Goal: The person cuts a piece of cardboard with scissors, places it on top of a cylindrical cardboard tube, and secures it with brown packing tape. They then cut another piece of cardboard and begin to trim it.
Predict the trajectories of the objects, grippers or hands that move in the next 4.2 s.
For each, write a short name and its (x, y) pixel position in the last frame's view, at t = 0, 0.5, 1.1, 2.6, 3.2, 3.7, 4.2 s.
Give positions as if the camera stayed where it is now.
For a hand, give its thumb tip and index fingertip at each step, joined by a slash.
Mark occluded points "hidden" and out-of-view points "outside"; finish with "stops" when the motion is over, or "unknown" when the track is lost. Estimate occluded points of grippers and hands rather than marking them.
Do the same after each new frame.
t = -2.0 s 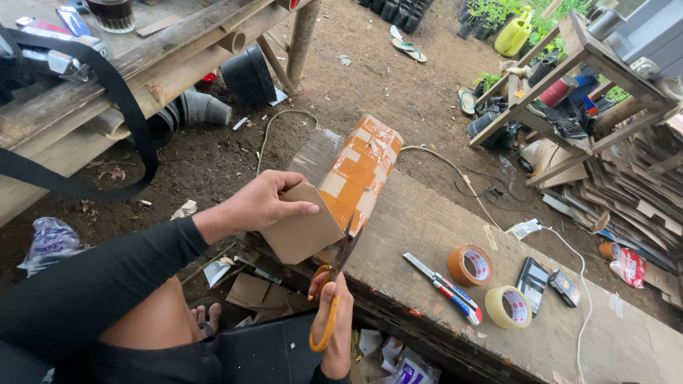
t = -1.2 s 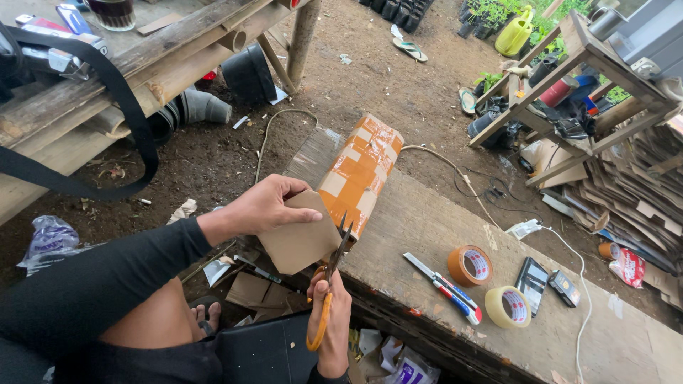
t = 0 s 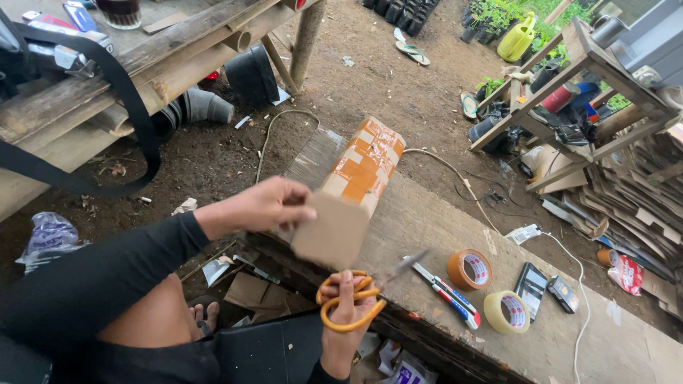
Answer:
orange-handled scissors: (366, 291) (391, 172) (443, 168) (397, 257) stops
square cardboard piece with trimmed corners: (331, 229) (295, 133) (281, 124) (260, 126) (270, 137) (377, 150) (391, 150)
tape-wrapped cardboard tube: (364, 167) (364, 167) (364, 167) (347, 163) (356, 180) (348, 213) (350, 206)
left hand: (313, 211)/(318, 210) (259, 115)/(273, 113) (248, 108)/(262, 111) (241, 133)/(227, 84) (281, 180)/(265, 92) (369, 201)/(371, 121) (373, 203)/(373, 91)
right hand: (348, 275)/(348, 282) (385, 177)/(393, 177) (434, 175)/(434, 176) (353, 204)/(325, 156) (375, 169)/(441, 111) (384, 212)/(438, 117) (405, 182)/(408, 150)

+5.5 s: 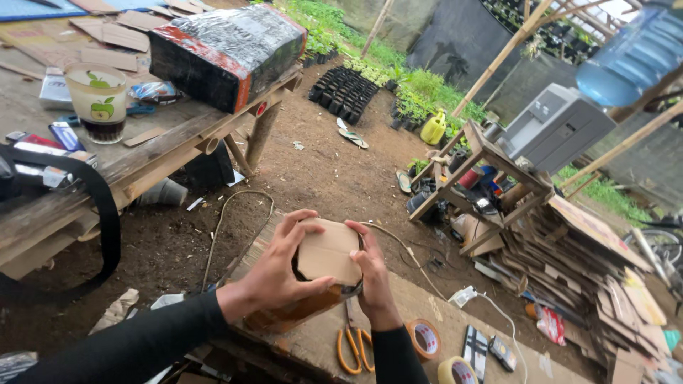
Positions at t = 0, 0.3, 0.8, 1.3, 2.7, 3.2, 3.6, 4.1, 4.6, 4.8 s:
square cardboard piece with trimmed corners: (329, 253) (331, 249) (325, 237) (325, 238) (322, 230) stops
tape-wrapped cardboard tube: (302, 297) (294, 289) (295, 276) (297, 278) (292, 273) stops
brown packing tape roll: (422, 339) (422, 339) (422, 339) (422, 339) (381, 338) (362, 345) (359, 354) (312, 377) (307, 339) (314, 318)
left hand: (329, 284)/(321, 231) (315, 280)/(319, 213) (315, 260)/(328, 211) (313, 261)/(324, 218) (321, 366)/(332, 310) (326, 361)/(331, 308) (327, 338)/(333, 331) (288, 283)/(285, 284) (347, 165)/(342, 165) (348, 175)/(342, 178)
right hand: (354, 256)/(348, 224) (345, 254)/(358, 226) (340, 238)/(348, 215) (339, 238)/(346, 215) (397, 378)/(391, 353) outside/(364, 354) outside/(360, 361) outside (322, 346)/(313, 323) (326, 323)/(319, 304)

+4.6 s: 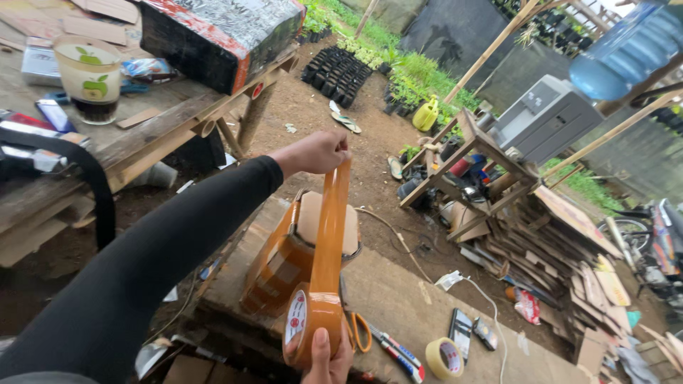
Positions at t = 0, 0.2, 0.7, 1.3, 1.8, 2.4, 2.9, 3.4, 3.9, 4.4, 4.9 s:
brown packing tape roll: (313, 327) (317, 307) (310, 308) (318, 304) (322, 303) (299, 317) (295, 314) stops
red, white and blue utility knife: (397, 353) (397, 353) (397, 353) (397, 353) (397, 353) (397, 353) (397, 353) (390, 343) (401, 335) (384, 320) (396, 324)
left hand: (349, 154)/(344, 154) (348, 164)/(341, 166) (328, 190)/(321, 194) (322, 181)/(330, 202) (295, 270)/(352, 237) (293, 267)/(347, 250) (290, 284)/(333, 270) (332, 265)/(334, 223) (302, 317)/(295, 267) (291, 342)/(294, 283) (299, 339)/(306, 282)
right hand: (325, 333)/(315, 310) (328, 311)/(320, 292) (321, 312)/(315, 292) (328, 309)/(312, 296) (339, 308)/(319, 300) (317, 310)/(297, 306) (363, 295)/(343, 297) (384, 344)/(387, 330) (392, 298)/(381, 276) (338, 291)/(323, 271) (398, 322)/(396, 308)

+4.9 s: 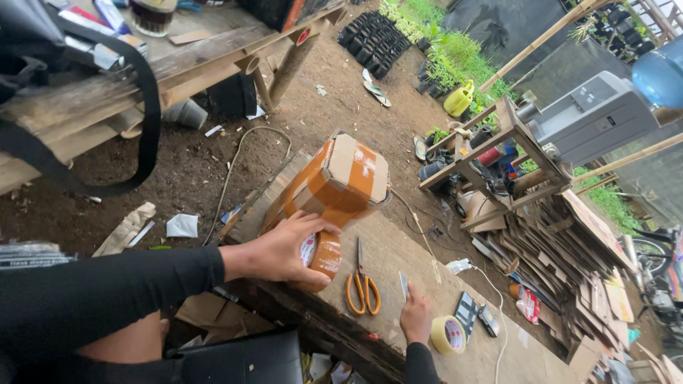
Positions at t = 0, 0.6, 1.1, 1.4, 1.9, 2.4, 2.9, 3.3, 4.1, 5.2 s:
tape-wrapped cardboard tube: (323, 196) (324, 192) (314, 200) (321, 202) (321, 202) (322, 206) (322, 209) (330, 205) (340, 208) (354, 218)
brown packing tape roll: (318, 257) (309, 262) (245, 307) (274, 266) (392, 127) (370, 136) (370, 140) (404, 148) (421, 206) (375, 243)
red, white and blue utility knife: (408, 293) (410, 312) stops
left hand: (325, 284)/(337, 232) (310, 289)/(318, 245) (255, 329)/(269, 299) (291, 273)/(312, 239) (312, 98)/(337, 94) (305, 145)/(324, 141) (367, 159)/(364, 118) (354, 190)/(359, 133) (376, 224)/(410, 159) (379, 205)/(412, 178)
right hand: (408, 293)/(409, 279) (338, 199)/(381, 171) (323, 207)/(382, 183) (333, 231)/(386, 176) (396, 134)/(398, 111) (365, 122)/(374, 120) (371, 124)/(377, 123) (410, 107)/(410, 136) (431, 174)/(417, 189) (392, 236)/(378, 230)

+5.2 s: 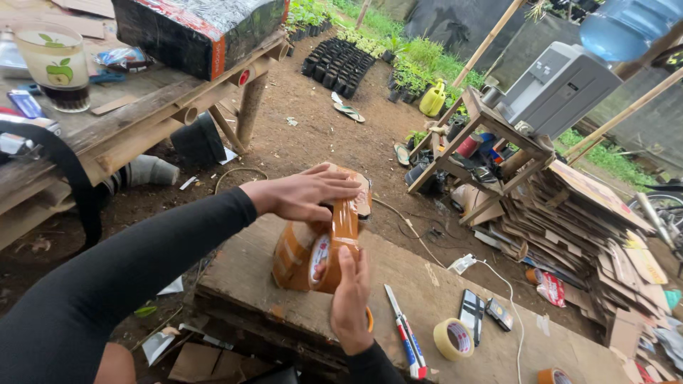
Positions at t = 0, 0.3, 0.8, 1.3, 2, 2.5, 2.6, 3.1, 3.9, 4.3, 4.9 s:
tape-wrapped cardboard tube: (307, 241) (305, 243) (306, 244) (310, 243) (313, 232) (326, 221) (326, 221) (326, 221) (326, 221) (322, 220) (320, 233)
brown packing tape roll: (332, 261) (323, 266) (321, 269) (319, 271) (315, 273) (319, 272) (320, 272) (326, 269) (326, 275) (322, 278) (224, 332)
red, white and blue utility knife: (407, 335) (407, 335) (407, 335) (407, 335) (406, 317) (410, 263) (442, 298) (434, 277) (446, 290) (361, 225) (354, 232)
left hand: (332, 222)/(361, 188) (330, 230)/(355, 190) (332, 223)/(358, 201) (323, 237)/(355, 225) (354, 235)/(362, 195) (331, 267)/(326, 229) (323, 295)/(323, 243) (330, 300)/(326, 245) (334, 295)/(328, 246) (329, 301)/(329, 263) (240, 348)/(243, 317)
right hand: (349, 251)/(337, 248) (344, 257)/(324, 257) (341, 264)/(323, 259) (349, 266)/(329, 266) (401, 320)/(408, 306) (415, 268)/(405, 238) (405, 267)/(379, 240) (375, 258)/(347, 237) (380, 269)/(365, 246) (342, 225)/(363, 201) (329, 234)/(360, 210)

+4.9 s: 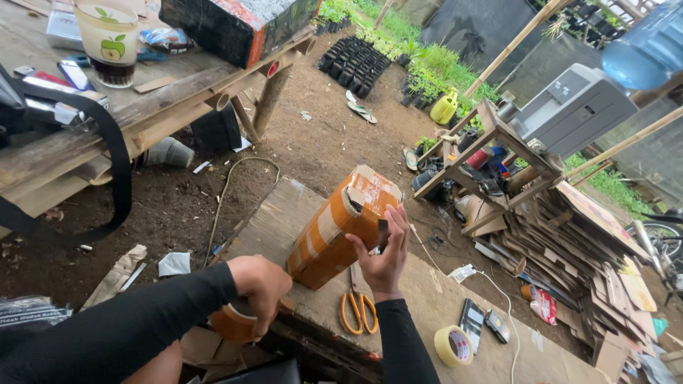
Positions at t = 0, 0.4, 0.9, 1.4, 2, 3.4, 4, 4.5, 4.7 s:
square cardboard piece with trimmed corners: (375, 192) (375, 192) (375, 192) (375, 192) (362, 226) hidden hidden hidden hidden
tape-wrapped cardboard tube: (340, 231) (339, 232) (339, 232) (336, 234) (319, 242) (267, 247) stops
brown packing tape roll: (238, 319) (231, 315) (219, 307) (220, 317) (219, 334) (245, 318) (292, 324) (308, 324) (305, 325)
red, white and blue utility knife: (383, 235) (378, 235) (397, 307) (406, 330) stops
left hand: (256, 337)/(258, 307) (244, 337)/(247, 305) (238, 327)/(243, 303) (234, 332)/(237, 316) (228, 352)/(236, 322) (252, 340)/(290, 302) (314, 287)/(314, 269) (337, 245)/(337, 231) (336, 246)/(337, 235)
right hand: (351, 233)/(385, 213) (350, 249)/(393, 223) (418, 272)/(426, 277) (356, 181)/(376, 151) (342, 260)/(372, 173) (336, 329)/(357, 294) (268, 355)/(285, 333) (315, 323)/(305, 320) (313, 326)/(303, 324)

